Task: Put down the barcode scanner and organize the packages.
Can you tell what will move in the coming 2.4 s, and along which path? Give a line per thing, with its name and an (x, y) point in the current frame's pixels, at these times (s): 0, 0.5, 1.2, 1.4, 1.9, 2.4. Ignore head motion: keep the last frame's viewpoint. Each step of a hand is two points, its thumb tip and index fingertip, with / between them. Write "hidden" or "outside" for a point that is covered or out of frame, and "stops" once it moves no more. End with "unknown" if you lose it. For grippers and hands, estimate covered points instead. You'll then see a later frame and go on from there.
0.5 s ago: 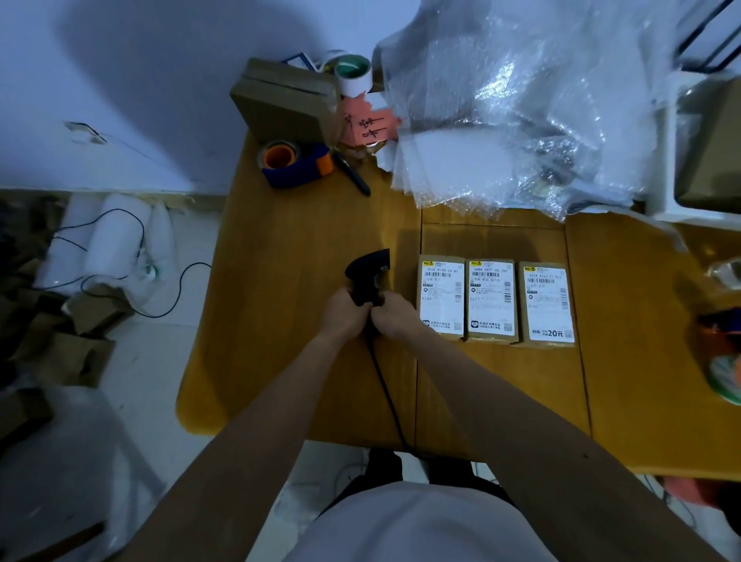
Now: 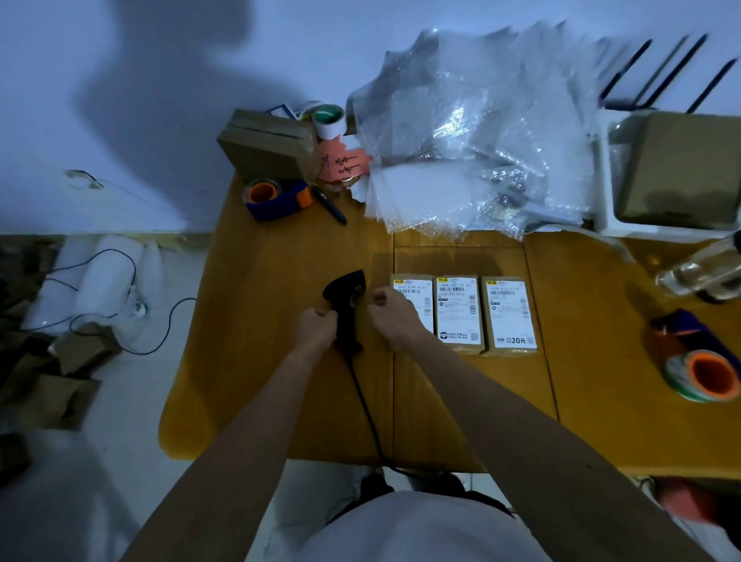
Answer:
small cardboard box with white label: (416, 304) (416, 304) (414, 314) (417, 313) (434, 315) (436, 314)
small cardboard box with white label: (459, 312) (459, 312) (458, 314) (461, 313) (476, 314) (478, 314)
left hand: (333, 314)/(332, 322) (382, 311)/(378, 306) (406, 328)/(385, 306) (410, 327)/(388, 306) (425, 333)/(402, 306) (430, 331)/(398, 303)
right hand: (372, 306)/(374, 293) (449, 304)/(450, 287) (507, 336)/(526, 320) (508, 336)/(526, 319) (523, 337)/(541, 319) (524, 332)/(549, 318)

